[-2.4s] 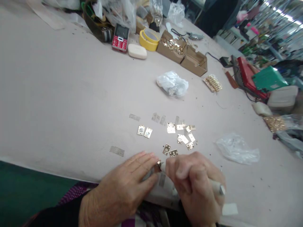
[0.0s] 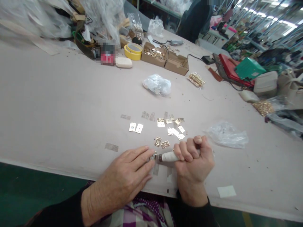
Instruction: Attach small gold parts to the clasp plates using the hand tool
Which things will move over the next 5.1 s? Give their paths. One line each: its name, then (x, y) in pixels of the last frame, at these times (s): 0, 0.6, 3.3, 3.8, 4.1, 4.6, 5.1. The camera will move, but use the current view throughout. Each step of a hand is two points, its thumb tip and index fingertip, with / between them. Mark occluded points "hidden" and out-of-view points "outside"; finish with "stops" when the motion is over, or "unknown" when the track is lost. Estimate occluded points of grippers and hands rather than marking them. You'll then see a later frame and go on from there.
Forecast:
white tape-wrapped hand tool: (184, 155) (178, 154) (225, 175) (222, 178) (219, 177) (215, 175) (180, 158)
gold clasp plate: (155, 156) (152, 156) hidden hidden (94, 118) stops
gold clasp plate: (139, 128) (139, 128) (139, 128) (139, 128) (138, 131) (145, 145) (153, 161)
right hand: (203, 138)/(199, 147) (200, 140)/(195, 146) (216, 159)/(206, 167) (216, 166)/(210, 173) unknown

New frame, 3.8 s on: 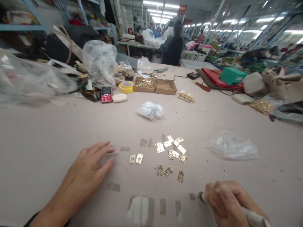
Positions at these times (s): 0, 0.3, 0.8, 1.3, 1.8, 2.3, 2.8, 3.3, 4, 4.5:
white tape-wrapped hand tool: (232, 209) (228, 209) (220, 208) (183, 188) (179, 189) (181, 196) (154, 198) (161, 208) (205, 216) (184, 193)
gold clasp plate: (139, 158) (139, 161) (148, 176) (159, 195) (156, 198) (156, 195) (153, 196) (153, 194) (158, 201) (157, 201)
left hand: (116, 156)/(116, 151) (135, 161)/(143, 158) (155, 204)/(160, 196) (154, 218)/(161, 203) (153, 218)/(161, 202) (152, 217)/(161, 201) (149, 214)/(159, 198) (148, 217)/(155, 217) (157, 222)/(160, 217) (158, 223)/(163, 209)

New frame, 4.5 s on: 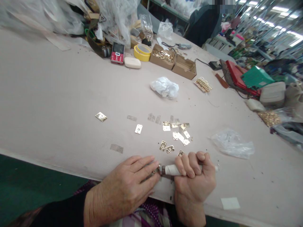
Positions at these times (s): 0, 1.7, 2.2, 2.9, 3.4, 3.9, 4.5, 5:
white tape-wrapped hand tool: (187, 169) (190, 197) (195, 189) (209, 189) (209, 187) (209, 185) (193, 172) (174, 163)
gold clasp plate: (157, 170) (155, 170) (157, 170) (97, 117) (87, 112) stops
gold clasp plate: (138, 129) (138, 129) (138, 129) (138, 129) (144, 146) (150, 167) (150, 167) (148, 167)
left hand: (156, 186)/(161, 177) (148, 186)/(143, 193) (153, 177)/(153, 179) (98, 122)/(103, 116) (140, 142)/(145, 142) (151, 169)/(158, 162) (147, 180)/(154, 175) (145, 184)/(152, 174)
right hand: (206, 153)/(203, 162) (188, 173)/(185, 197) (186, 164)/(183, 180) (195, 168)/(193, 177) (198, 168)/(193, 177) (199, 166)/(195, 176) (205, 152)/(200, 163) (190, 144)/(186, 151)

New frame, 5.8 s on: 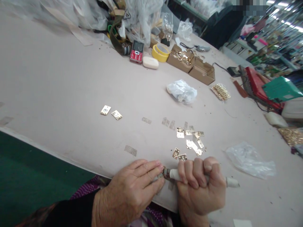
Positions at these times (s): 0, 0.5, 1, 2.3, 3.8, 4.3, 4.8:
white tape-wrapped hand tool: (200, 178) (186, 187) (194, 187) (211, 182) hidden (205, 194) (230, 178)
gold clasp plate: (161, 173) (160, 172) (161, 173) (171, 174) (168, 171) (169, 174) hidden
left hand: (159, 189)/(165, 182) (158, 190)/(164, 178) (149, 188)/(155, 195) (163, 193)/(171, 186) (159, 193)/(154, 202) (164, 187)/(167, 187) (156, 167)/(161, 173)
right hand: (214, 164)/(208, 176) (178, 168)/(178, 189) (191, 168)/(190, 190) (223, 165)/(218, 179) unknown

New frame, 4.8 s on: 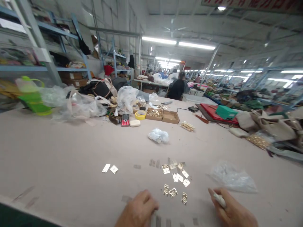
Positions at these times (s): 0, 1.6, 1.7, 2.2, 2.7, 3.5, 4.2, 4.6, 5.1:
clear plastic bag of white packets: (159, 136) (163, 138) (164, 138) (161, 139) (162, 136) (162, 139) (163, 139) stops
left hand: (149, 205)/(155, 211) (157, 139)/(157, 140) (156, 140)/(157, 141) (154, 136)/(154, 136) (150, 132)/(147, 134) (156, 136)/(154, 133) (156, 135)/(156, 136) (155, 132)/(154, 136) (159, 136)/(158, 136)
right hand: (211, 197)/(213, 198) (197, 170)/(196, 166) (185, 155)/(182, 150) (168, 137)/(167, 138) (175, 133)/(173, 137) (166, 144)/(164, 142) (173, 140)/(168, 140) (176, 134)/(174, 134) (167, 145)/(163, 139)

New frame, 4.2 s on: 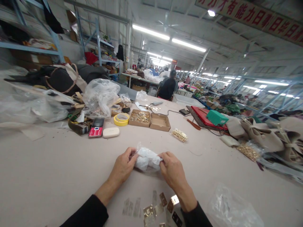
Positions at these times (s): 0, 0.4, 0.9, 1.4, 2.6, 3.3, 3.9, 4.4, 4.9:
clear plastic bag of white packets: (148, 160) (151, 157) (151, 158) (150, 159) (136, 137) stops
white tissue packet of gold parts: hidden hidden hidden (156, 161) (151, 162) (148, 171) (152, 167) (153, 165) (153, 163)
left hand: (138, 155)/(139, 154) (137, 151)/(136, 156) (142, 157)/(142, 155) (142, 154)/(140, 157) (155, 168)/(152, 159) (145, 175)/(150, 154) (150, 167)/(149, 161) unknown
right hand: (162, 162)/(156, 160) (167, 153)/(164, 153) (154, 169)/(148, 158) (157, 165)/(157, 161) (153, 167)/(151, 162) (155, 165)/(153, 167) (161, 155)/(160, 158) unknown

